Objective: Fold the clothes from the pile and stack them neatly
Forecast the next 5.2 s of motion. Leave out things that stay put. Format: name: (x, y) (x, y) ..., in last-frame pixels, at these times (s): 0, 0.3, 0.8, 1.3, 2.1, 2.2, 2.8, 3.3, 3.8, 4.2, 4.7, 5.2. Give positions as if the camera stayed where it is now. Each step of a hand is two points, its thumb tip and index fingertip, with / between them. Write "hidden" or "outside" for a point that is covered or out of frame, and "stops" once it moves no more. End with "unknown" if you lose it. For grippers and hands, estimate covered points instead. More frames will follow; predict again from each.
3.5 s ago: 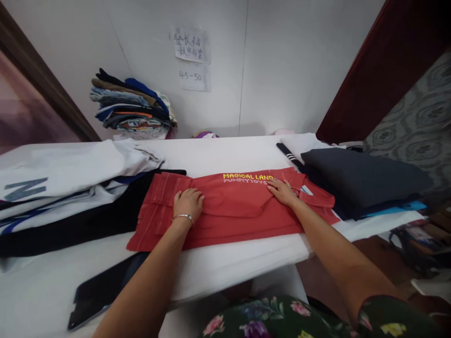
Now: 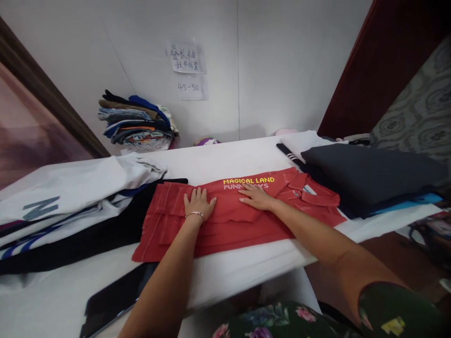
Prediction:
red long-sleeved collared shirt: (236, 212) (236, 212) (234, 212) (232, 213) (246, 215) (248, 215) (249, 213) (250, 214) (245, 212) (242, 213) (241, 215) (237, 215)
left hand: (215, 197)/(205, 190) (215, 197)/(205, 190) (214, 197)/(204, 190) (214, 197)/(205, 189) (217, 199)/(208, 191) (217, 198)/(208, 192) (174, 200)/(155, 199) (174, 193)/(163, 186) (210, 186)/(207, 187) (211, 187)/(206, 191) (209, 187)/(203, 191) (208, 185)/(208, 185)
right hand: (240, 198)/(237, 191) (266, 183)/(263, 178) (275, 179)/(276, 173) (289, 177)/(288, 171) (242, 202)/(241, 191) (243, 201)/(242, 191) (243, 201)/(242, 192) (242, 201)/(242, 192) (241, 201)/(241, 192) (241, 201)/(240, 192) (241, 201)/(240, 192) (243, 197)/(242, 188)

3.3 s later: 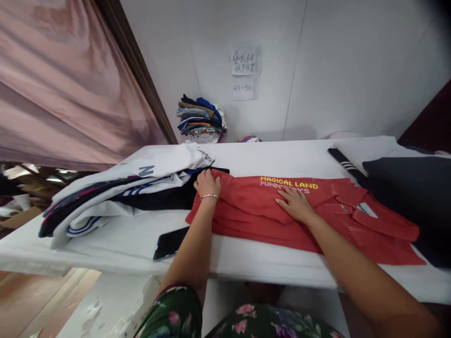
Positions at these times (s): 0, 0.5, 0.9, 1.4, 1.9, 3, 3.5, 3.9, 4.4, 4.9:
red long-sleeved collared shirt: (282, 214) (277, 211) (274, 211) (272, 212) (269, 212) (265, 212) (266, 212) (263, 210) stops
left hand: (219, 177)/(211, 170) (248, 178)/(245, 179) (248, 179)/(243, 182) (246, 179)/(241, 181) (246, 177)/(245, 177) stops
right hand: (277, 199)/(277, 191) (276, 199)/(276, 190) (275, 199)/(276, 190) (275, 198)/(275, 191) (278, 196)/(278, 187) (282, 186)/(286, 178) (258, 190)/(261, 181) (283, 187)/(283, 181) (308, 185)/(310, 179) (296, 198)/(296, 190)

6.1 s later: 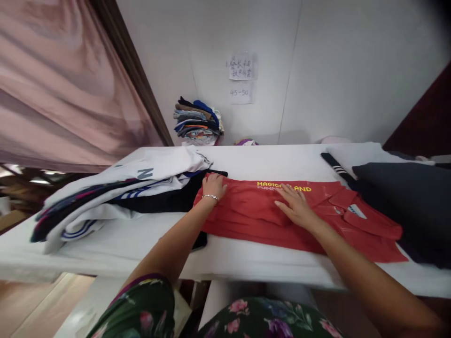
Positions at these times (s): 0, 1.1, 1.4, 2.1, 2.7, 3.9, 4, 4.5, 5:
red long-sleeved collared shirt: (278, 215) (283, 214) (285, 213) (320, 207) (324, 207) (319, 213) (319, 215) (285, 212) (284, 214)
left hand: (226, 185)/(224, 180) (217, 184)/(216, 183) (231, 175)/(226, 174) (339, 183)/(339, 175) (340, 194)/(321, 178) (297, 182)/(282, 175) (293, 181)/(278, 171) (254, 178)/(248, 180) (250, 177)/(248, 182)
right hand: (278, 203)/(275, 190) (255, 203)/(252, 190) (246, 177)/(236, 177) (365, 183)/(328, 175) (383, 188)/(338, 182) (340, 207)/(341, 195) (337, 206)/(337, 196) (304, 210)/(302, 198) (289, 176)/(291, 178)

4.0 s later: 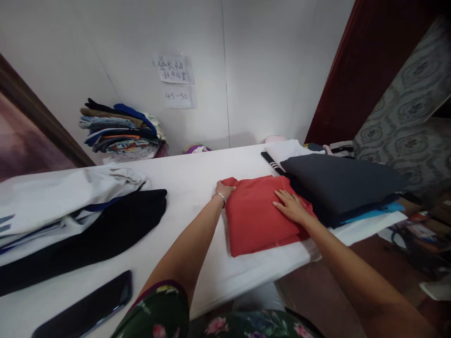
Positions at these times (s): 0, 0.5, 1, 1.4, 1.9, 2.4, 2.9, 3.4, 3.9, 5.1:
red long-sleeved collared shirt: (262, 213) (232, 220) (233, 222) (235, 223) (233, 226) (232, 222) (232, 216) (233, 217) (230, 219) (230, 221)
left hand: (236, 186)/(223, 179) (196, 192)/(192, 196) (191, 192)/(191, 197) (193, 197)/(190, 200) (191, 198)/(191, 199) (191, 198)/(191, 199) (190, 194)/(190, 195) (225, 258)/(220, 234) (216, 258)/(222, 253) (222, 181)/(220, 185)
right hand: (273, 202)/(274, 191) (247, 214)/(246, 201) (233, 182)/(237, 183) (233, 177)/(238, 180) (224, 182)/(224, 178) (229, 186)/(229, 183) (283, 209)/(280, 204) (278, 211)/(277, 207) (279, 213)/(282, 204) (261, 225)/(266, 232)

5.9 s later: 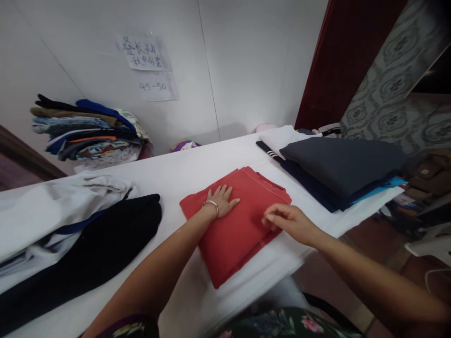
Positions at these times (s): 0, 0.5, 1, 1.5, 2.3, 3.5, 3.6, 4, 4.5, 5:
red long-sleeved collared shirt: (235, 218) (236, 219) (238, 219) (237, 218) (229, 198) (228, 202) stops
left hand: (240, 201)/(232, 190) (234, 195)/(230, 189) (204, 205)/(200, 199) (192, 203)/(176, 201) (197, 207)/(194, 204) (206, 210)/(204, 203) (212, 206)/(209, 199) (228, 210)/(226, 198) stops
right hand: (266, 216)/(265, 222) (243, 194)/(247, 182) (245, 194)/(247, 183) (278, 199)/(287, 186) (254, 164)/(257, 155) (243, 266)/(235, 240) (241, 257)/(233, 237) (230, 231)/(224, 213) (250, 248)/(239, 229) (252, 246)/(241, 227)

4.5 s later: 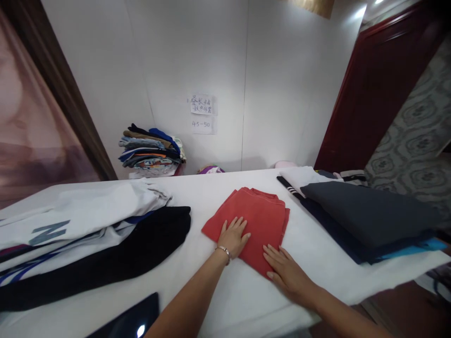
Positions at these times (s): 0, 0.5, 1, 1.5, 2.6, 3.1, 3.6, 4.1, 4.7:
red long-sleeved collared shirt: (249, 225) (249, 225) (249, 225) (249, 225) (250, 226) (259, 228) (260, 228) (248, 234) (246, 233)
left hand: (250, 234)/(248, 221) (248, 233)/(247, 221) (247, 232)/(246, 222) (249, 234)/(248, 223) (250, 234)/(248, 223) (239, 228)/(231, 220) (219, 224)/(210, 218) (208, 220)/(210, 216) (225, 219)/(222, 213)
right hand: (269, 277)/(259, 254) (273, 272)/(262, 252) (240, 206)/(240, 197) (240, 206)/(241, 198) unknown

